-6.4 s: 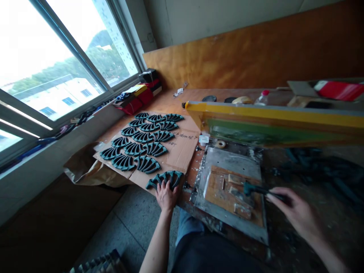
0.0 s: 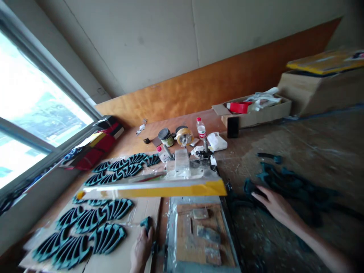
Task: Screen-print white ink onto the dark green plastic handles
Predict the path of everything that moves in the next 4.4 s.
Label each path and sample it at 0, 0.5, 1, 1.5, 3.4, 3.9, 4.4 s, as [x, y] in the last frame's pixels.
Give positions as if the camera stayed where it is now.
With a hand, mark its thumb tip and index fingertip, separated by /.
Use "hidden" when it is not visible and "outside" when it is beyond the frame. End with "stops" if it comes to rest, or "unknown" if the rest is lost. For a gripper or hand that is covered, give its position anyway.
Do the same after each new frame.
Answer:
yellow-edged screen printing frame: [162, 184] [162, 184] [168, 242] [186, 232] [197, 157] [197, 157] [195, 228]
ink squeegee: [182, 162] [182, 162] [182, 162] [183, 210] hidden hidden [158, 204]
dark green plastic handle: [255, 190] [167, 253] hidden hidden outside outside outside
left hand: [155, 230]/[153, 226] [142, 215]/[143, 211] [128, 214]/[145, 210] [159, 230]/[161, 217] [140, 227]/[147, 238] unknown
right hand: [254, 193]/[250, 188] [208, 227]/[194, 222] unknown

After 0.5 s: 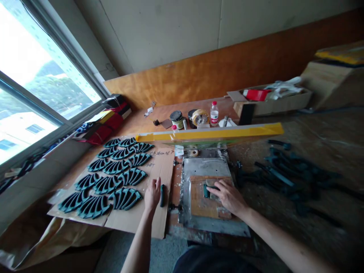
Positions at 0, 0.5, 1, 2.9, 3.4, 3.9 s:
yellow-edged screen printing frame: [208, 138] [203, 188] [203, 194] [218, 133] [218, 133] [210, 192]
ink squeegee: [205, 143] [205, 143] [203, 175] hidden hidden [196, 159]
dark green plastic handle: [212, 190] hidden hidden [141, 197] [141, 202] [141, 202]
left hand: [162, 179]/[161, 178] [160, 171]/[170, 172] [177, 193]/[176, 184] [159, 190]/[164, 198] unknown

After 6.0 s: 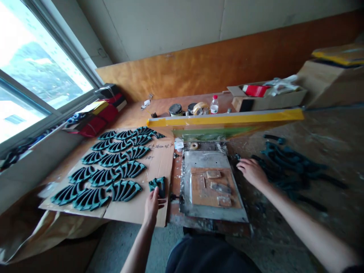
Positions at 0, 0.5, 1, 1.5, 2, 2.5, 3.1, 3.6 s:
yellow-edged screen printing frame: [219, 125] [219, 125] [214, 178] [206, 183] [206, 183] [216, 158] [218, 127] [218, 127]
ink squeegee: [206, 148] [206, 148] [206, 148] [209, 178] [213, 190] [209, 135] stops
dark green plastic handle: [239, 160] [225, 174] hidden hidden hidden [215, 181] [188, 194] [148, 195]
right hand: [238, 169]/[236, 171] [232, 178]/[224, 173] [232, 171]/[223, 167] [217, 179]/[213, 182] [218, 189]/[211, 189] [231, 147]/[231, 148] [211, 188]/[211, 190] [256, 175]/[260, 177]

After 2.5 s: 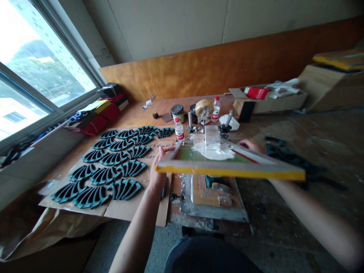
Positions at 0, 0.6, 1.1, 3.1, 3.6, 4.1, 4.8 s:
yellow-edged screen printing frame: [219, 158] [222, 127] [222, 127] [219, 156] [208, 184] [206, 182] [212, 183]
ink squeegee: [212, 136] [212, 136] [212, 136] [212, 136] [211, 157] [220, 185] [212, 149]
dark green plastic handle: [217, 181] [189, 194] [149, 194] hidden [151, 194] [151, 194] hidden
dark green plastic handle: hidden hidden [260, 170] [217, 181] hidden hidden hidden
left hand: [163, 148]/[174, 151] [188, 190]/[194, 196] [151, 193]/[153, 206] [167, 146]/[175, 147] [181, 186]/[176, 176] [181, 186]/[179, 179] [171, 171]/[176, 172]
right hand: [232, 148]/[233, 149] [213, 188]/[212, 190] [257, 176]/[261, 178] [210, 204]/[205, 195] [214, 159]/[212, 146] [224, 187]/[218, 191] [225, 142]/[225, 133]

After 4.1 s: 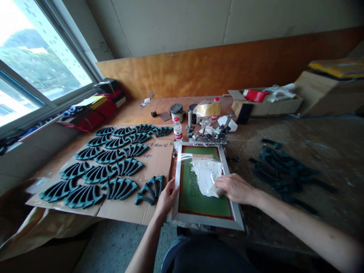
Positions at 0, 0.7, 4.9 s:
yellow-edged screen printing frame: [205, 183] [211, 183] [186, 137]
ink squeegee: [218, 186] [211, 149] [211, 149]
left hand: [178, 186]/[176, 179] [170, 171]/[175, 171] [164, 171]/[164, 168]
right hand: [223, 187]/[216, 191] [224, 143]/[224, 133] [293, 191]/[290, 198]

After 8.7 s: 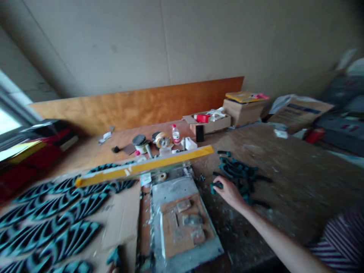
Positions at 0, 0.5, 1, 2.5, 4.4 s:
yellow-edged screen printing frame: [152, 167] [152, 167] [159, 222] [173, 185] [161, 236]
dark green plastic handle: [217, 186] [183, 215] hidden [185, 214] [185, 214]
right hand: [215, 188]/[212, 186] [188, 214]/[179, 214] [199, 182]/[194, 179] [192, 174]/[194, 170] [202, 193]/[201, 191]

